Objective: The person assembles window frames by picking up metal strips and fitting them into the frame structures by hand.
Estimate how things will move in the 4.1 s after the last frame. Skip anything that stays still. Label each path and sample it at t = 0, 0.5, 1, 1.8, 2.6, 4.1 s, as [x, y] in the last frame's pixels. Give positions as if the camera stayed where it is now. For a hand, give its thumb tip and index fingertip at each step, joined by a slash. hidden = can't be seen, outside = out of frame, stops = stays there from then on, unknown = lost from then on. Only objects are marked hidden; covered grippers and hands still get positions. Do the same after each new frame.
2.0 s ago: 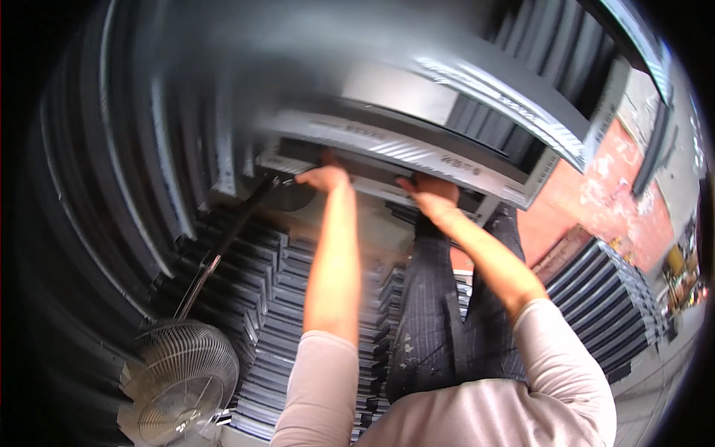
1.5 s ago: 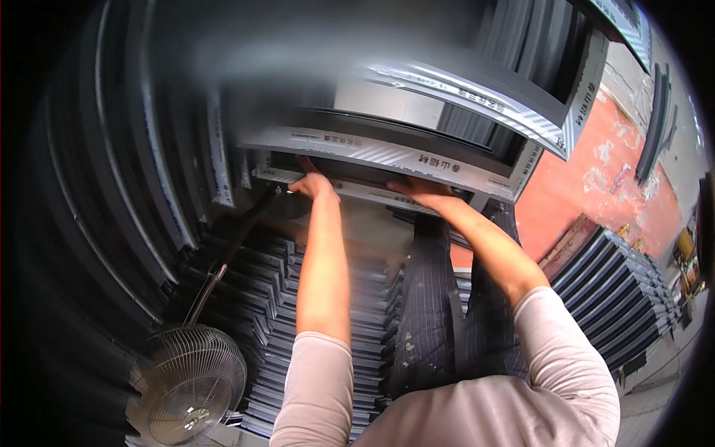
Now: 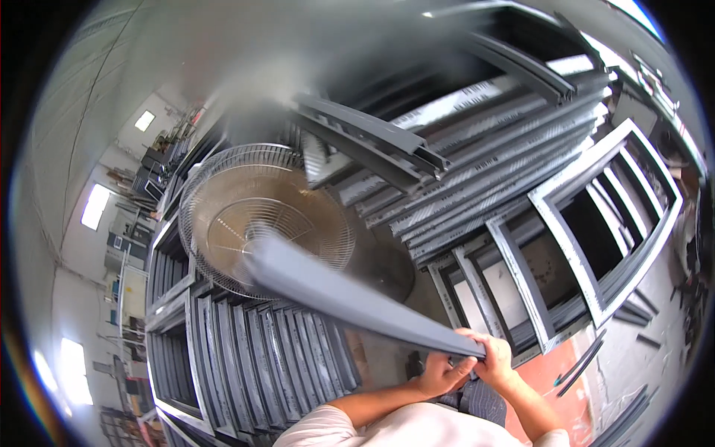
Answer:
dark gray metal strip: [363, 307] [333, 167] [360, 159] [374, 140] hidden hidden
left hand: [473, 361]/[472, 338] [379, 313]/[374, 299] [342, 128]/[307, 125] [324, 188]/[294, 165] [630, 339]/[629, 322] [630, 275]/[623, 256]
right hand: [466, 358]/[472, 338] [377, 219]/[394, 221] [429, 229]/[447, 210] [498, 351]/[500, 338] [609, 408]/[607, 406] [589, 281]/[587, 283]

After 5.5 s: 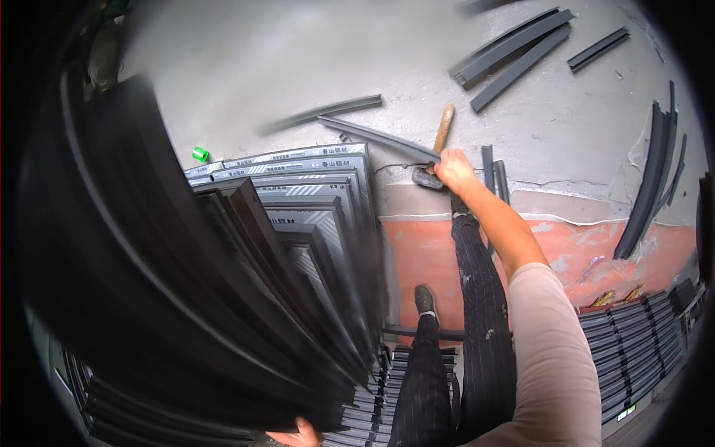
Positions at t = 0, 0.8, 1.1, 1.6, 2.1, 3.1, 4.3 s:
dark gray metal strip: [385, 139] [448, 345] [426, 415] outside [349, 428] [325, 360] [332, 358]
left hand: [292, 420]/[256, 410] [300, 375]/[256, 363] [416, 436]/[394, 418] [408, 442]/[394, 435] [355, 423]/[340, 422] [305, 348]/[304, 348] [302, 347]/[302, 348]
right hand: [440, 169]/[444, 170] [431, 371]/[434, 366] [416, 411]/[426, 409] outside [397, 428]/[385, 424] [349, 370]/[357, 364] [346, 364]/[347, 359]

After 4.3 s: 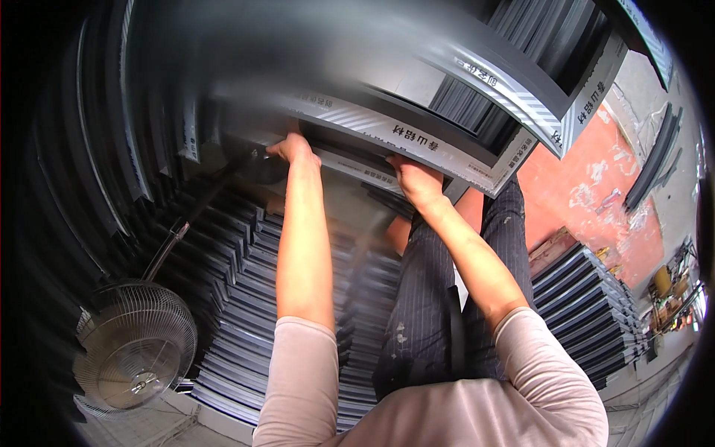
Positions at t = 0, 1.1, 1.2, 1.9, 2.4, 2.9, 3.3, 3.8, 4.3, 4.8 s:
dark gray metal strip: [352, 153] [356, 153] [353, 154] [365, 156] [366, 153] [371, 155] [367, 150] [367, 156] [364, 158] [322, 143]
left hand: [294, 117]/[275, 144] [292, 117]/[273, 142] [284, 122]/[271, 144] [273, 130]/[277, 140] [300, 123]/[280, 145] [298, 118]/[276, 141] [284, 132]/[280, 143] [286, 126]/[274, 146] [297, 129]/[267, 141] [364, 124]/[342, 104]
right hand: [388, 164]/[391, 157] [392, 158]/[400, 150] [390, 156]/[399, 149] [411, 160]/[422, 148] [410, 173]/[414, 160] [412, 172]/[417, 162] [411, 169]/[413, 154] [412, 172]/[414, 157] [377, 267]/[369, 247] [499, 203]/[495, 185]

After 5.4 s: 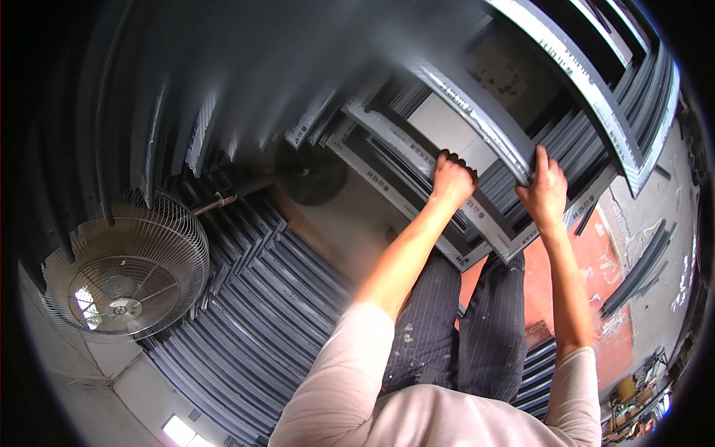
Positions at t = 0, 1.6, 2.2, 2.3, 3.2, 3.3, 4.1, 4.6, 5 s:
aluminum window frame: [603, 73] [603, 73] [552, 68] [543, 68] [521, 60] stops
aluminum window frame: [531, 89] [492, 140] hidden hidden hidden hidden hidden hidden hidden
left hand: [473, 173]/[465, 179] [451, 193]/[443, 190] [443, 170]/[431, 176] [417, 188]/[406, 192] [511, 232]/[486, 232] [510, 230]/[484, 230] [531, 104]/[517, 119] [644, 71]/[630, 68] [642, 73]/[629, 81]
right hand: [527, 186]/[540, 147] [500, 258]/[509, 223] [458, 264]/[480, 226] [428, 276]/[450, 239] [612, 296]/[620, 287] [616, 298]/[624, 290] [654, 254]/[653, 248] [671, 228]/[667, 232] unknown

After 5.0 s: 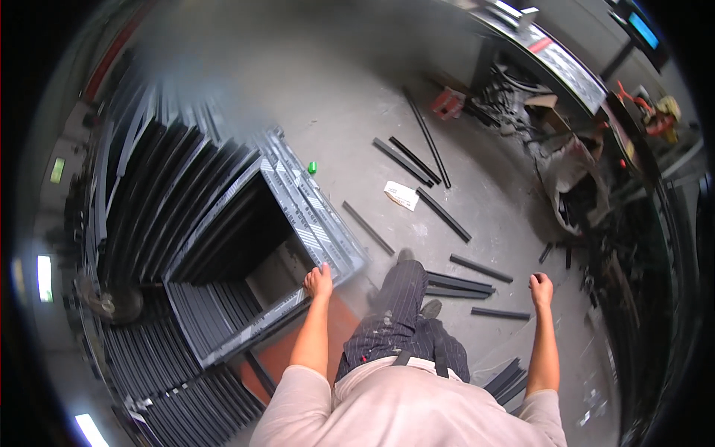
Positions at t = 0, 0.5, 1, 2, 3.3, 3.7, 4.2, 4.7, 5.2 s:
bunch of gray metal strips: [458, 287] [458, 287] [458, 287] [458, 287] [462, 287] [460, 288] [453, 297] [448, 310] [381, 335]
left hand: [328, 263]/[321, 270] [342, 267]/[329, 272] [346, 257]/[329, 267] [427, 204]/[437, 212] [398, 255]/[401, 254] [407, 244]/[407, 243] [420, 235]/[418, 234] [444, 306]/[434, 295] [379, 307]/[370, 306]
right hand: [530, 278]/[531, 278] [423, 216]/[423, 210] [340, 199]/[327, 200] [342, 238]/[333, 255] [432, 266]/[435, 285] [446, 275]/[449, 268] [444, 273]/[445, 272] [431, 247]/[423, 265] [369, 282]/[366, 287]

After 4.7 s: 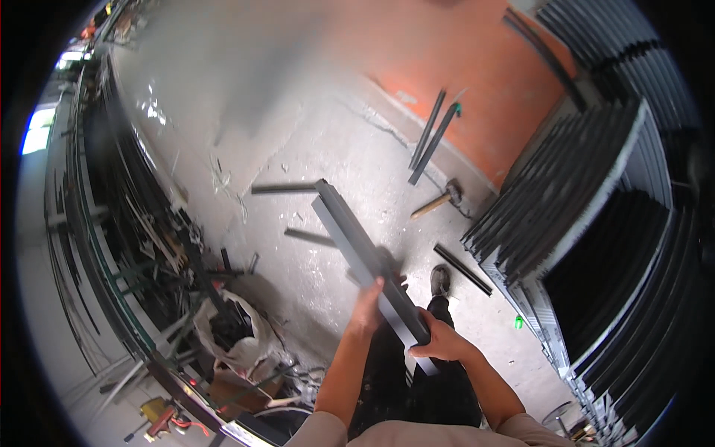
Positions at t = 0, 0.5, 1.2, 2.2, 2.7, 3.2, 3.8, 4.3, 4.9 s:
bunch of gray metal strips: [371, 268] [504, 313] [539, 278] [455, 195] [573, 261] [538, 263] [502, 234] [484, 229] [494, 237]
dark gray metal strip: hidden hidden [586, 362] [565, 269] [566, 286] [557, 323] [544, 316] [544, 318] [552, 322]
left hand: [380, 280]/[393, 271] [493, 320]/[500, 298] [558, 273]/[553, 253] [485, 217]/[462, 196] [567, 298]/[551, 267] [549, 290]/[538, 272] [528, 259]/[515, 237] [523, 250]/[503, 227] [526, 252]/[507, 233]
right hand: [411, 351]/[414, 310] [502, 346]/[505, 329] [581, 397]/[584, 391] [571, 285]/[571, 268] [564, 288]/[565, 280] [556, 336]/[564, 318] [542, 324]/[547, 306] [541, 325]/[544, 308] [551, 328]/[554, 312]

